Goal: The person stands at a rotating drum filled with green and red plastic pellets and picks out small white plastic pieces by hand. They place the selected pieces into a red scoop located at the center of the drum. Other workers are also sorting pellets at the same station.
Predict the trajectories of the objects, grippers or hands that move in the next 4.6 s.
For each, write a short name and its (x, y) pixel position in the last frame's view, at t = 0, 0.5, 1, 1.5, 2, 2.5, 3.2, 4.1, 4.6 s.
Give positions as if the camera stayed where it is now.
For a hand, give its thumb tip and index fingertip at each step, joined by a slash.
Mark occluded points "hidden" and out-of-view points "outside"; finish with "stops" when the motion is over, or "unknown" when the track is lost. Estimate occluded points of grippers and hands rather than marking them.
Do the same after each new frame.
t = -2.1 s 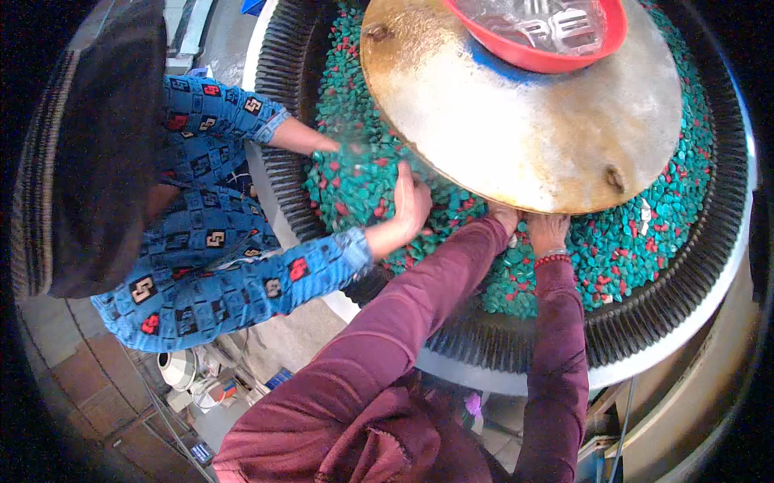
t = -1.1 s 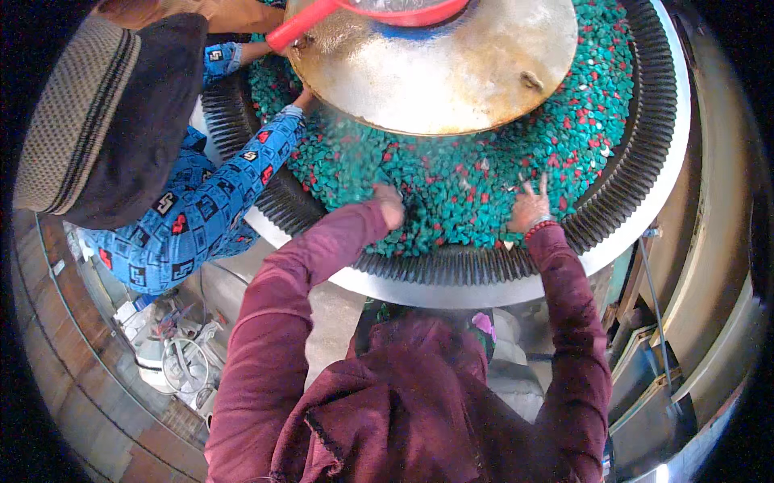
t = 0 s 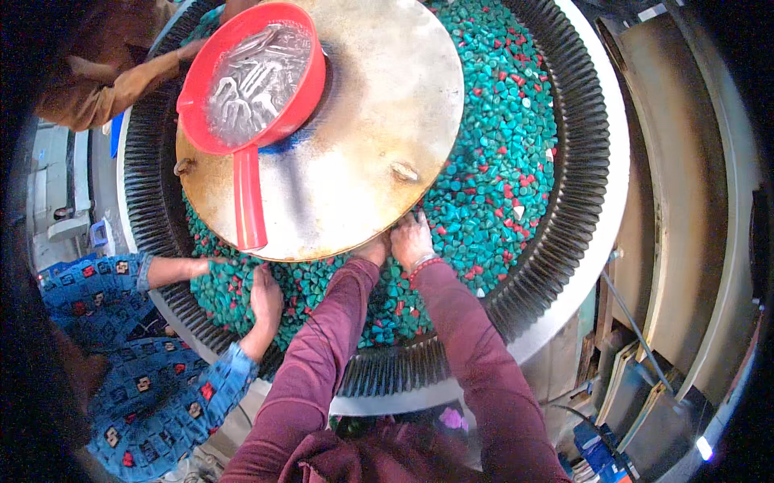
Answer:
left hand: (384, 229)/(378, 227) (408, 254)/(402, 249) (350, 344)/(348, 329) (300, 274)/(308, 267) (380, 194)/(374, 183) (382, 251)/(381, 248) (268, 310)/(265, 299) (348, 318)/(330, 278) (449, 141)/(440, 139)
right hand: (395, 237)/(398, 233) (416, 260)/(417, 244) (480, 308)/(482, 299) (520, 214)/(516, 200) (385, 205)/(382, 187) (401, 248)/(408, 243) (499, 264)/(496, 257) (516, 245)/(531, 194) (495, 94)/(495, 72)

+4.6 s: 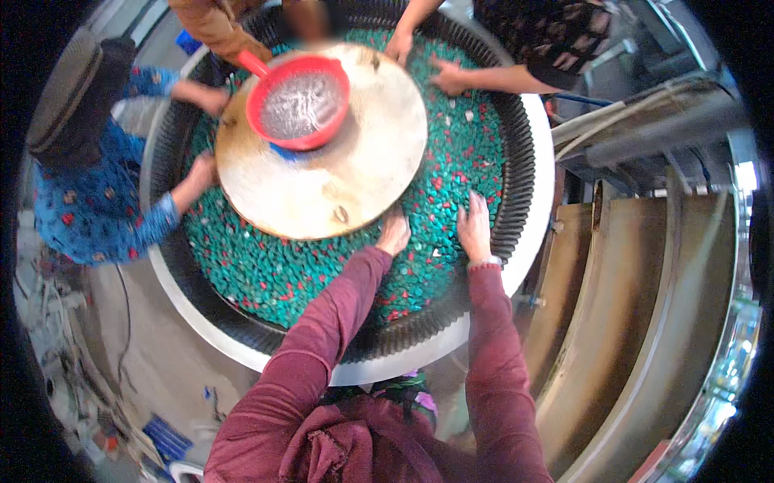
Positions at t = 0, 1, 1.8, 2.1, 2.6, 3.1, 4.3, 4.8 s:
left hand: (407, 219)/(403, 213) (355, 277)/(360, 269) (361, 267)/(365, 261) (406, 233)/(405, 234) (400, 251)/(397, 254) (327, 308)/(327, 303) (387, 265)/(385, 264) (360, 308)/(358, 305)
right hand: (460, 207)/(472, 191) (383, 268)/(375, 262) (404, 239)/(405, 234) (406, 232)/(404, 220) (401, 253)/(407, 247) (341, 306)/(348, 299) (390, 259)/(390, 246) (383, 317)/(390, 310)

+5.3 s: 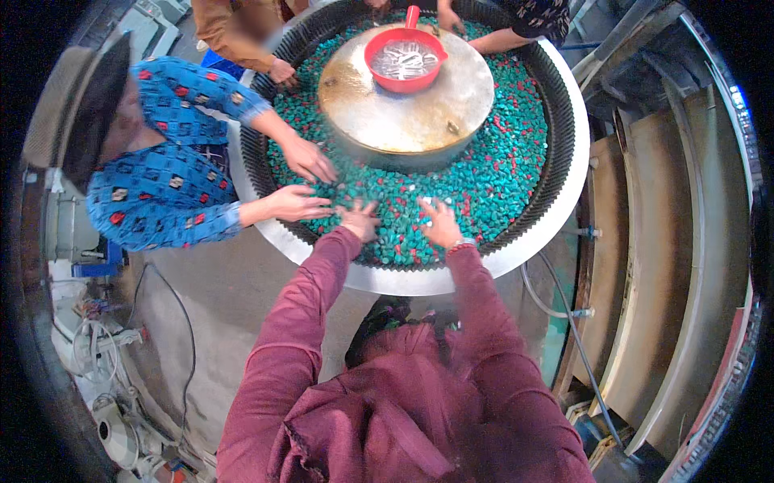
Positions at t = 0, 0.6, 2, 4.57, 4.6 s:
gray water pipe with clear plastic spout: (611, 43) (611, 43) (611, 43) outside outside
left hand: (373, 238)/(380, 226) (411, 249)/(407, 241) unknown
right hand: (420, 229)/(421, 198) (608, 269)/(617, 261) unknown

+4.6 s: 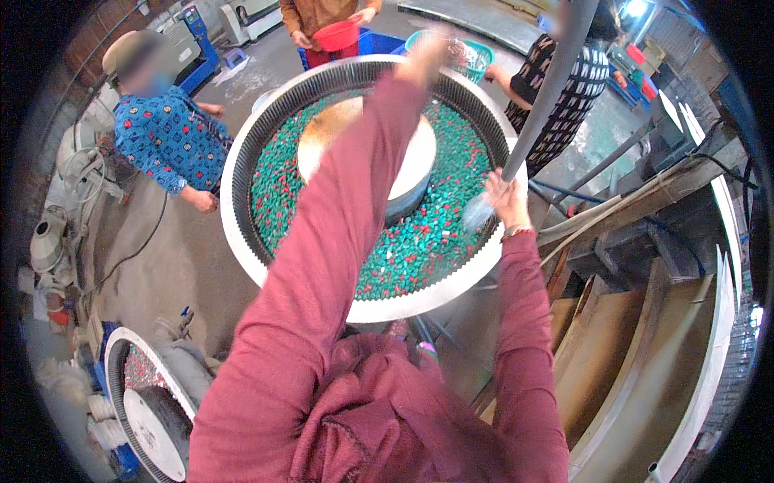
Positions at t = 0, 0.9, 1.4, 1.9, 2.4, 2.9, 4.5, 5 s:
gray water pipe with clear plastic spout: (545, 97) (555, 142) (552, 140) (537, 101) stops
left hand: (459, 61)/(462, 69) (466, 212)/(472, 214) (388, 236)/(395, 230) (214, 261)/(217, 258) (221, 256)/(216, 240) (231, 290)/(223, 283) (311, 365)/(314, 364) (307, 386)/(310, 386)
right hand: (516, 176)/(497, 171) (474, 222)/(472, 218) (489, 201)/(483, 199) (544, 250)/(542, 248) (531, 312)/(543, 296) (583, 305)/(611, 275) unknown

